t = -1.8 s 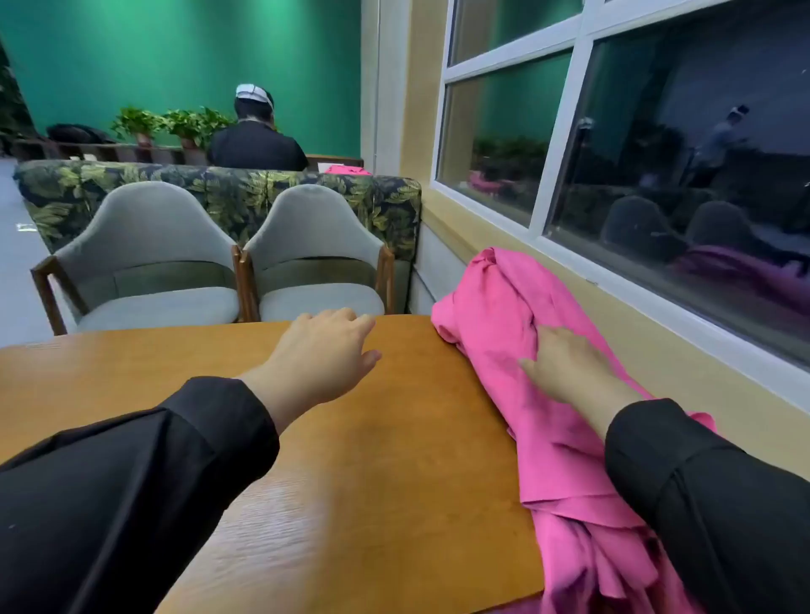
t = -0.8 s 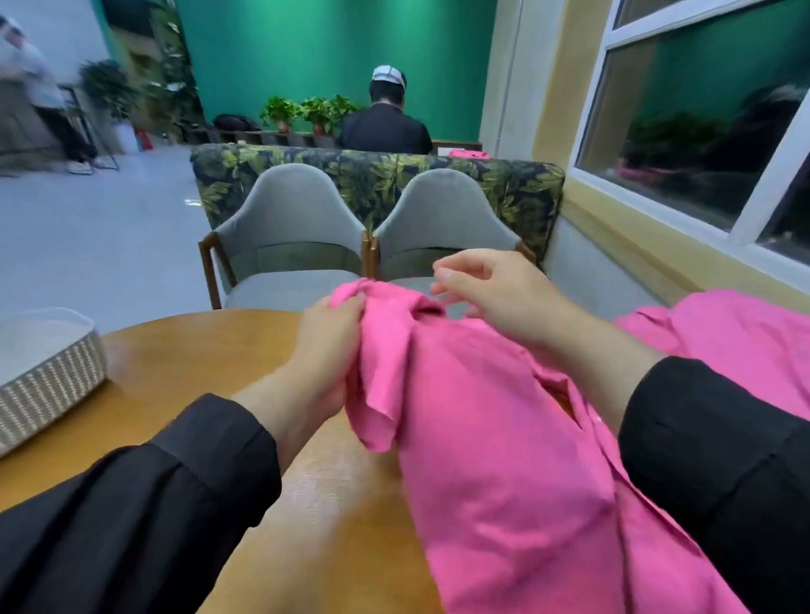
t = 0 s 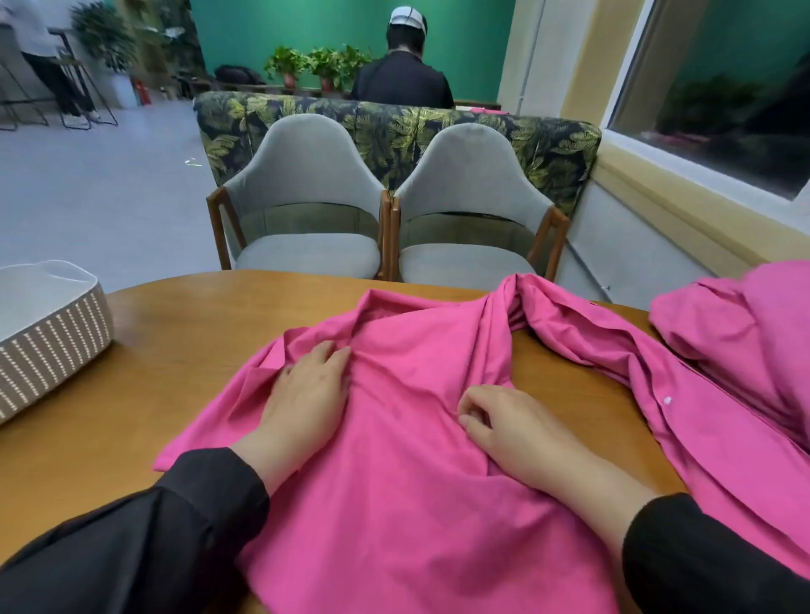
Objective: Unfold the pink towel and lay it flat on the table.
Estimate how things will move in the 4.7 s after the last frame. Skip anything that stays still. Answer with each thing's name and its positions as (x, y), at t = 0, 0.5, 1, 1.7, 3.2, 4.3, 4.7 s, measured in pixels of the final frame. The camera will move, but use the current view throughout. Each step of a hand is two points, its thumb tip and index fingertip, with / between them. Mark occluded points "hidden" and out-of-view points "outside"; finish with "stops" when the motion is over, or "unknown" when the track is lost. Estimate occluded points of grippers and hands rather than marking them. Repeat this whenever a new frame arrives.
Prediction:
pink towel: (443, 437) (430, 440) (418, 438) (403, 405) (418, 322) (409, 332) (417, 315)
left hand: (343, 374)/(345, 350) (276, 296)/(272, 319) (315, 329)/(312, 304) (315, 368)/(306, 347) (288, 338)/(302, 304) (384, 312)/(343, 301) (299, 208)/(303, 202)
right hand: (463, 419)/(464, 422) (479, 393)/(492, 396) (415, 379)/(408, 345) (390, 348)/(395, 348) (481, 315)/(481, 324) (428, 344)/(428, 315) (489, 254)/(491, 245)

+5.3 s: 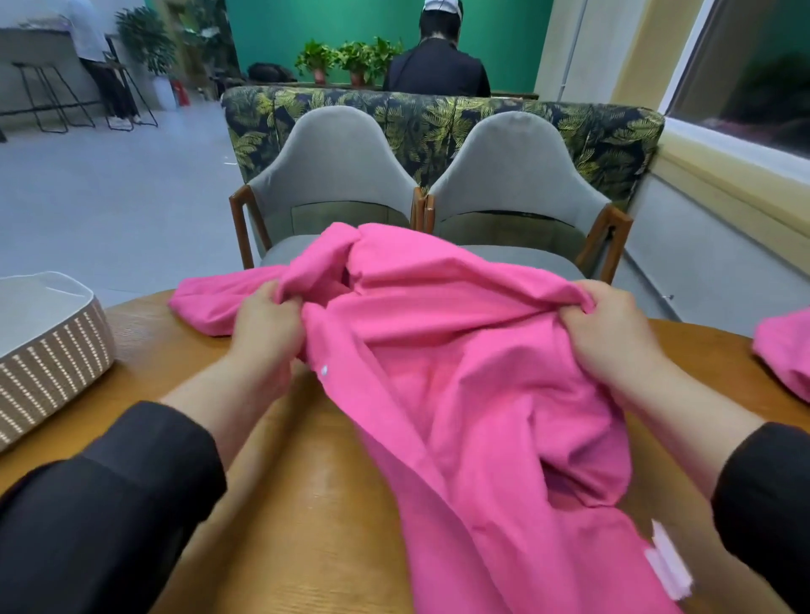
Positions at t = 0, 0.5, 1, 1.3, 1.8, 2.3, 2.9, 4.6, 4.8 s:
pink towel: (462, 373) (448, 402) (445, 396) (443, 400) (451, 407) (459, 434) (459, 487) (458, 485) (464, 473)
left hand: (294, 298)/(314, 286) (384, 412)/(360, 343) (303, 365)/(294, 337) (345, 422)/(329, 428) (363, 435)/(331, 455) (299, 426)/(264, 476) (365, 489)/(355, 488) unknown
right hand: (567, 306)/(555, 290) (543, 415)/(529, 365) (536, 415)/(548, 379) (539, 413)/(533, 380) (523, 416)/(533, 385) (575, 444)/(601, 466) (565, 487)/(580, 512) (565, 438)/(596, 445) (600, 346)/(617, 361)

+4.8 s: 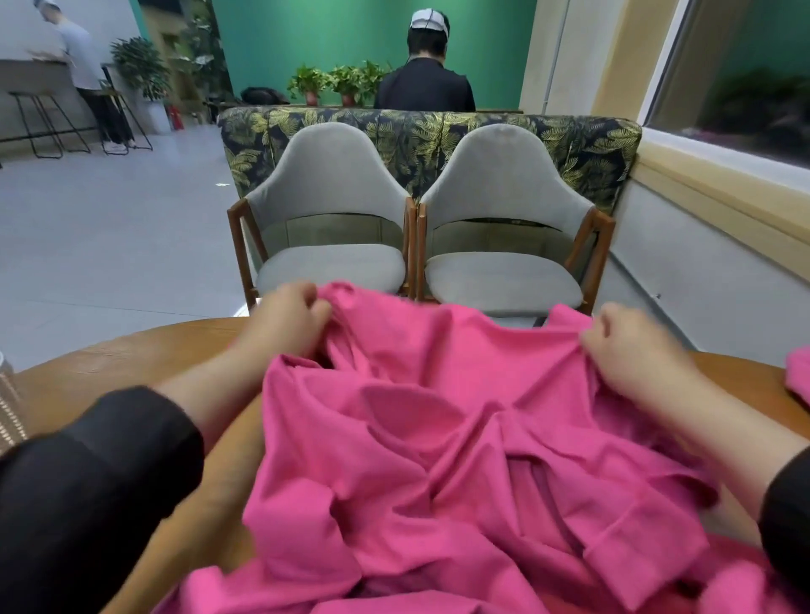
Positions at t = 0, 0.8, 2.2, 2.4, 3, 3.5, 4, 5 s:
pink towel: (462, 456) (453, 444) (467, 521) (464, 517) (470, 562) (481, 569) outside outside
left hand: (325, 302)/(323, 320) (334, 265)/(321, 272) (366, 490)/(369, 435) (369, 407)/(362, 414) (263, 587)/(275, 593) outside outside outside
right hand: (587, 330)/(604, 343) (552, 290)/(586, 269) (568, 478)/(552, 429) (563, 407)/(556, 401) (583, 600)/(592, 612) outside outside outside

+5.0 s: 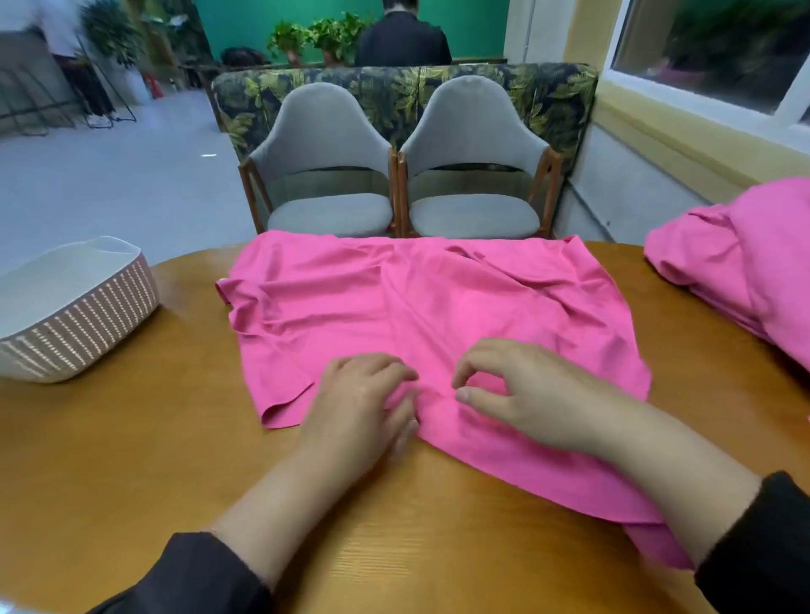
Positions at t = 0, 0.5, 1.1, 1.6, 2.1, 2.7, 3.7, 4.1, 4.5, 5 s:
pink towel: (437, 335) (426, 337) (378, 345) (368, 363) (372, 358) (426, 329) (439, 314) (432, 317) (426, 318) (404, 320)
left hand: (414, 397)/(417, 381) (232, 347)/(243, 355) (200, 333)/(190, 373) (279, 360)/(280, 334) (326, 313)/(326, 305) (388, 250)/(385, 235) (423, 237)/(417, 231) (404, 252)/(408, 257) (360, 237)/(365, 238) (330, 228)/(328, 227)
right hand: (456, 393)/(452, 390) (329, 392)/(338, 390) (287, 387)/(291, 366) (256, 422)/(268, 417) (414, 293)/(418, 284) (519, 255)/(524, 240) (481, 258)/(482, 245) (512, 250)/(521, 237) (462, 241)/(459, 239) (451, 236)/(454, 237)

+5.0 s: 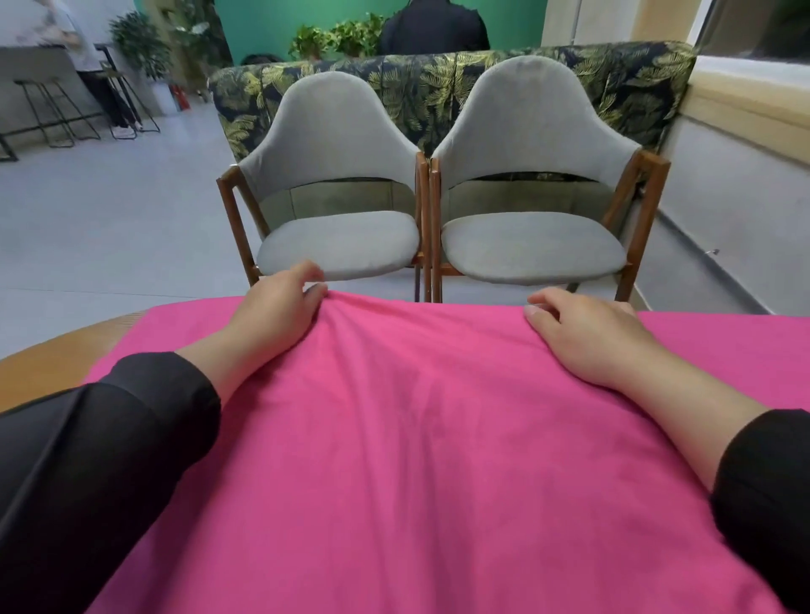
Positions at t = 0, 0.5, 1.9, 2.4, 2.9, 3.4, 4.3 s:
pink towel: (443, 449) (422, 448) outside outside outside outside hidden
left hand: (320, 282)/(320, 278) (304, 294)/(294, 276) unknown
right hand: (529, 303)/(528, 298) (515, 317)/(520, 299) outside outside unknown

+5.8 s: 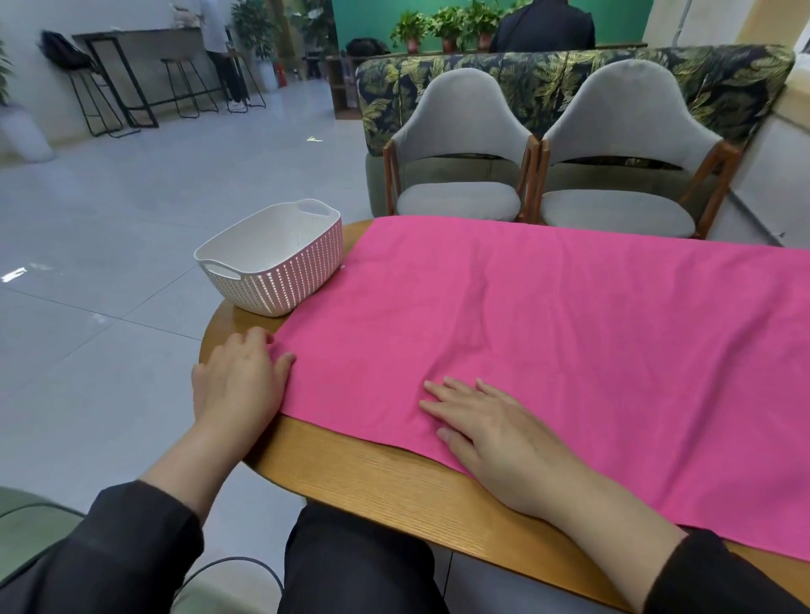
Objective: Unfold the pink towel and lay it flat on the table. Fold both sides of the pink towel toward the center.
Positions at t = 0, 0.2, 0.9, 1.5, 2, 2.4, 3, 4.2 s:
pink towel: (576, 342) (575, 341) (580, 351) (585, 362) (602, 366) (630, 367) (646, 371) (639, 370)
left hand: (290, 351)/(268, 345) (270, 345)/(253, 367) (537, 439)/(529, 402) (791, 508)/(760, 492) outside/(801, 498) outside outside outside
right hand: (438, 424)/(416, 388) (440, 430)/(417, 392) (607, 408)/(578, 387) outside outside outside outside outside

